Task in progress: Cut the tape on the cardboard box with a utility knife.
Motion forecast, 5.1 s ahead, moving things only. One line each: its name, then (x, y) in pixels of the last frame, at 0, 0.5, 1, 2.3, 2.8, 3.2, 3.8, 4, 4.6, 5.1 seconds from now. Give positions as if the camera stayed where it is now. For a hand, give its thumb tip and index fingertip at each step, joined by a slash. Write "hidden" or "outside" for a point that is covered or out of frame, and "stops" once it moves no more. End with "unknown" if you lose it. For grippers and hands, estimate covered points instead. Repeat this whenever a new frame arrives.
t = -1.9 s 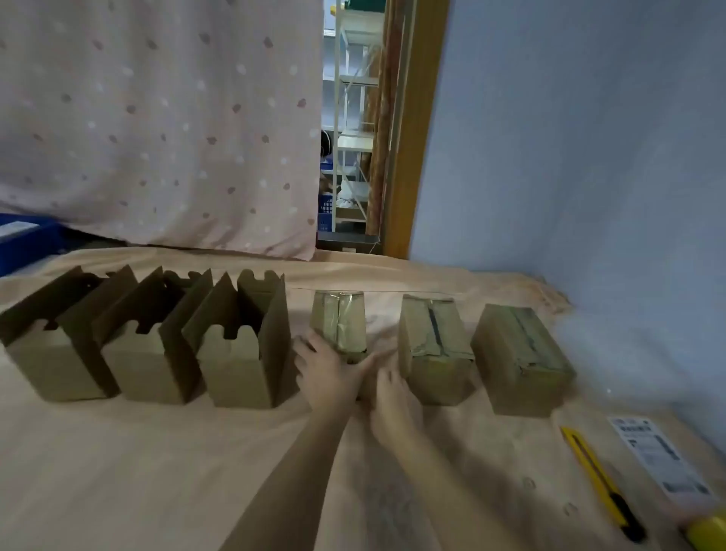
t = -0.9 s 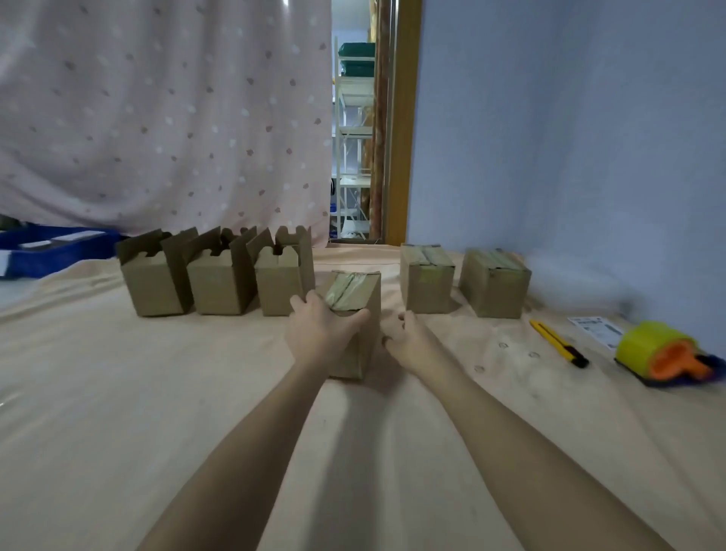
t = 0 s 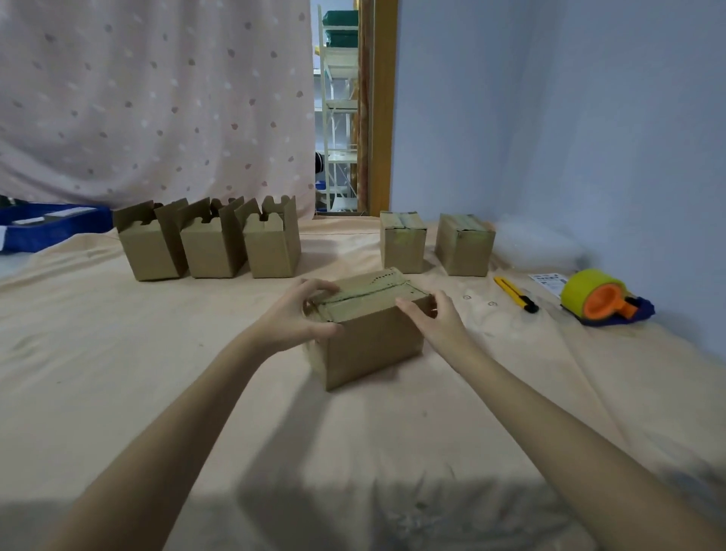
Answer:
brown cardboard box with clear tape: (365, 326) (381, 324) (397, 310) (401, 335) (397, 344) stops
yellow utility knife: (516, 294) (516, 294) (516, 294) (491, 281) (469, 283) (463, 288) (424, 269) (413, 273) (396, 274) (394, 272)
left hand: (345, 328)/(344, 292) (343, 321)/(352, 277) (369, 315)/(363, 271) (366, 346)/(355, 279) (365, 350)/(346, 283) (363, 336)/(333, 285) (366, 339)/(341, 291) stops
right hand: (396, 299)/(412, 298) (400, 317)/(420, 285) (493, 288)/(497, 282) (490, 286)/(479, 289) (475, 283)/(462, 297) (467, 282)/(462, 303) (429, 272)/(429, 282) (414, 276)/(415, 283) (394, 275)/(403, 283) (389, 276)/(402, 280)

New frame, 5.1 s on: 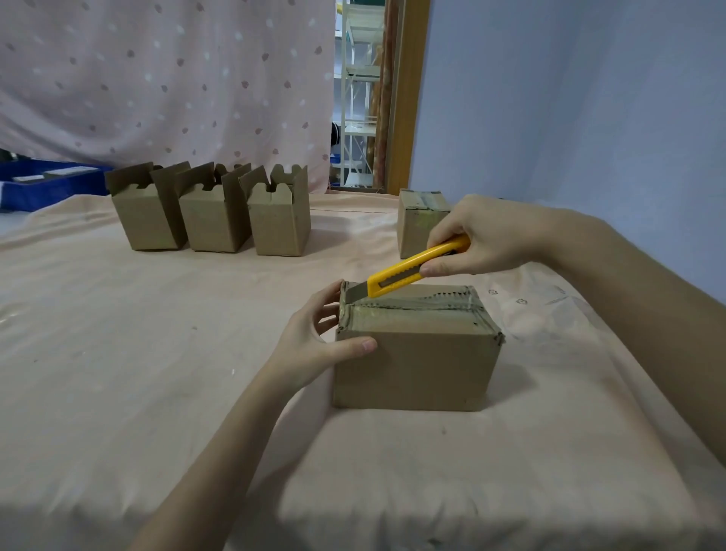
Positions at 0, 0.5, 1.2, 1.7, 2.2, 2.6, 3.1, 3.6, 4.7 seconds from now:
yellow utility knife: (421, 264) (425, 268) (447, 270) (488, 266) (486, 265) (463, 274) (463, 273) (482, 265) (544, 278)
left hand: (375, 344)/(349, 279) (375, 345)/(348, 282) (382, 345)/(355, 282) (373, 346)/(356, 282) (381, 324)/(373, 283) (376, 313)/(384, 309) (372, 312)/(382, 312) stops
right hand: (414, 269)/(429, 273) (419, 269)/(440, 272) (440, 273)/(455, 273) (484, 273)/(500, 275) (483, 270)/(497, 276) (458, 280)/(476, 278) (466, 279)/(477, 276) (484, 270)/(503, 270) (550, 284)/(578, 281)

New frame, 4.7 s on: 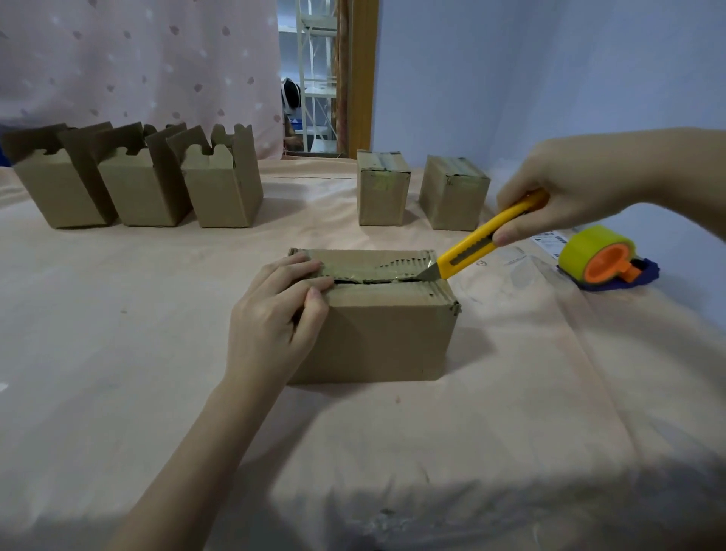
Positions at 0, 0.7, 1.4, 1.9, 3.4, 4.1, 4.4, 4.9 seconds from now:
yellow utility knife: (493, 233) (535, 237) (530, 296) (535, 288) (533, 285) (537, 286) (538, 300) (584, 292)
left hand: (306, 279)/(325, 277) (311, 282)/(329, 280) (394, 266)/(402, 248) (400, 265)/(397, 254) (413, 274)/(400, 273) (447, 309)/(413, 261) (450, 314)/(417, 262) (414, 296)/(402, 241)
right hand: (498, 239)/(528, 235) (536, 245)/(560, 249) (534, 275)/(548, 323) (535, 268)/(558, 317) (528, 266)/(523, 295) (532, 266)/(537, 306) (533, 283)/(576, 319) (584, 280)/(575, 295)

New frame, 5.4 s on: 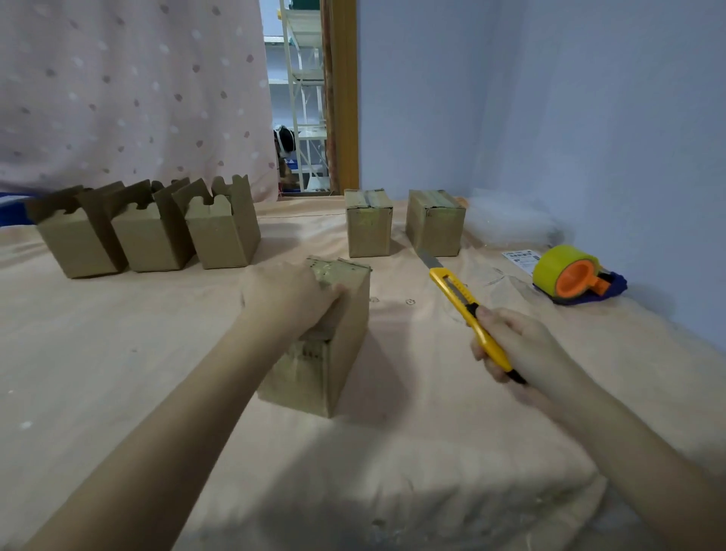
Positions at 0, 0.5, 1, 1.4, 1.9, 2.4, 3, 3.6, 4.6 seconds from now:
brown cardboard box with clear tape: (315, 337) (324, 340) (292, 351) (301, 361) (299, 363) stops
yellow utility knife: (474, 322) (397, 331) (384, 282) (435, 298) (452, 323) (445, 317) (447, 312) (455, 315) (443, 308)
left hand: (340, 276)/(297, 287) (276, 368)/(318, 301) (367, 365)/(350, 336) (360, 288)/(363, 269) (348, 298)/(346, 281) (348, 297)/(332, 291) (349, 297)/(331, 293) (350, 303)/(334, 298) (343, 298)/(335, 295)
right hand: (478, 308)/(471, 330) (398, 332)/(388, 339) (388, 275)/(379, 288) (438, 286)/(433, 313) (449, 307)/(472, 342) (442, 306)/(460, 342) (441, 300)/(453, 332) (452, 314)/(449, 313) (444, 313)/(430, 302)

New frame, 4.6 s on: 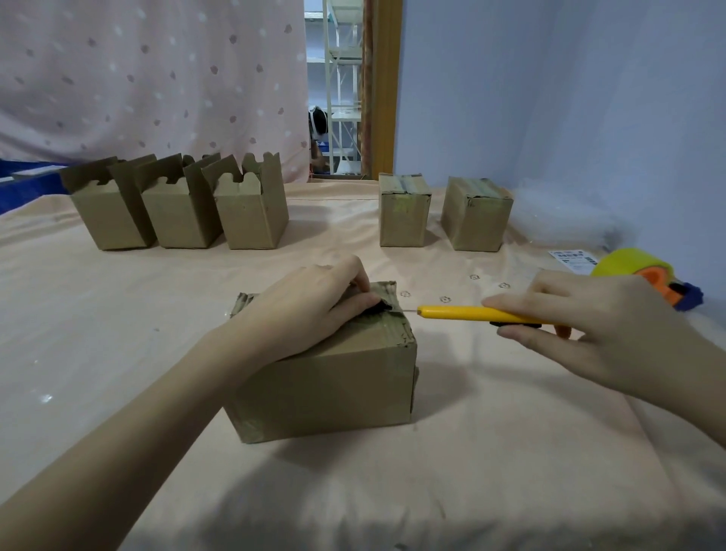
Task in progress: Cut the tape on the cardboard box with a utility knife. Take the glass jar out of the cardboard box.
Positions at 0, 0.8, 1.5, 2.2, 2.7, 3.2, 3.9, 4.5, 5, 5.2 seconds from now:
brown cardboard box with clear tape: (321, 361) (324, 363) (324, 360) (324, 357) (325, 356) (326, 354) (342, 350) (377, 343) stops
yellow utility knife: (497, 316) (493, 318) (506, 321) (513, 320) (523, 335) (532, 348) (563, 388) (552, 375) (555, 384) (567, 416)
left hand: (379, 294)/(368, 289) (382, 297)/(368, 297) (372, 307)/(348, 311) (411, 338)/(372, 302) (413, 344)/(372, 304) (414, 328)/(373, 290) (434, 351)/(392, 290) (468, 340)/(425, 290) (464, 350)/(431, 280) (404, 333)/(370, 255)
right hand: (498, 322)/(479, 307) (501, 324)/(481, 300) (508, 323)/(489, 324) (509, 307)/(516, 341) unknown

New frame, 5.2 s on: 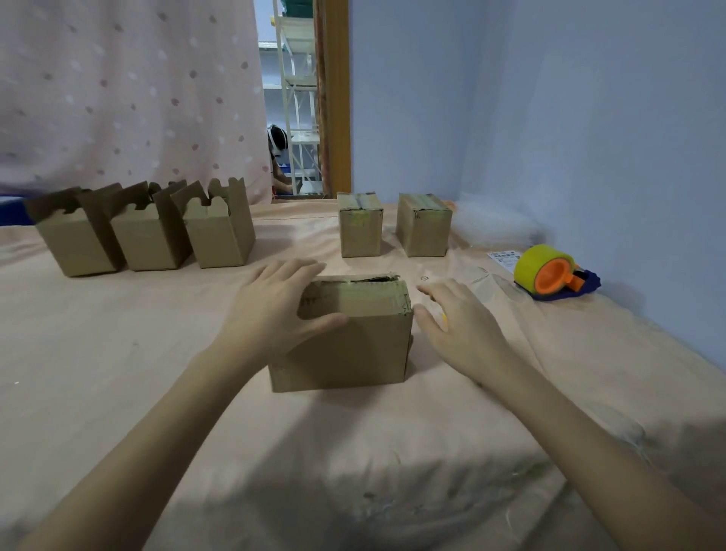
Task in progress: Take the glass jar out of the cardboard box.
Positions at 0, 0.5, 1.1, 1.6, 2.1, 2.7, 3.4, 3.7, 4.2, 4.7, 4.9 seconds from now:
brown cardboard box with clear tape: (338, 332) (339, 330) (337, 331) (337, 327) (335, 328) (334, 328) (337, 328) (337, 330) (338, 332) (342, 349) (342, 346)
small glass jar: hidden hidden (331, 317) (331, 317) (331, 317) (331, 317) (331, 317) (332, 318) (334, 320) (340, 345) (341, 335)
left hand: (355, 314)/(327, 259) (313, 327)/(294, 281) (308, 339)/(318, 330) (317, 340)/(327, 321) (303, 319)/(252, 323) (311, 326)/(296, 306) (311, 306)/(291, 310) (315, 315)/(299, 315) (318, 327)/(325, 324) (344, 356)/(337, 315) (349, 360)/(334, 311)
right hand: (413, 300)/(416, 285) (387, 308)/(389, 273) (413, 297)/(385, 307) (351, 290)/(355, 249) (387, 265)/(368, 255) (362, 293)/(369, 311) (397, 296)/(423, 305) (339, 299)/(352, 304) (353, 330)/(363, 328) (340, 364)/(352, 348) (353, 348)/(352, 334)

